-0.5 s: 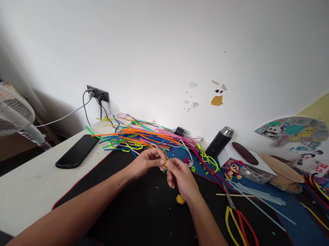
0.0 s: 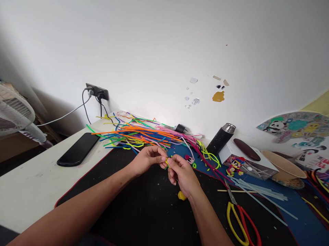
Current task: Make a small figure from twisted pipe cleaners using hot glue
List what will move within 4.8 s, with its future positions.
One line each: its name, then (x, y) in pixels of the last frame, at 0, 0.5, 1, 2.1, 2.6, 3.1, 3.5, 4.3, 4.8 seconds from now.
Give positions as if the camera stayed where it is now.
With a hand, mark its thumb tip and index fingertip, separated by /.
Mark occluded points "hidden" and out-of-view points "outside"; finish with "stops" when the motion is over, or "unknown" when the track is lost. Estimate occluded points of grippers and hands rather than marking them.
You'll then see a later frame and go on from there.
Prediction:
yellow and green twisted pipe cleaner piece: (167, 161) (166, 160) (166, 159) (167, 155) (166, 156) (165, 152) (168, 157) (169, 159) (169, 161)
left hand: (168, 158)/(165, 159) (168, 157)/(164, 156) (168, 157)/(165, 157) (169, 158)/(171, 153) (169, 158)/(168, 159) (168, 152)/(165, 153) (171, 159)/(168, 157) (170, 158)/(169, 162) (173, 166)/(172, 169)
right hand: (167, 158)/(171, 166) (168, 156)/(167, 164) (168, 156)/(167, 168) (171, 153)/(169, 166) (169, 155)/(165, 167) (173, 153)/(169, 159) (172, 154)/(172, 156) (173, 153)/(170, 153) (171, 155)/(170, 158)

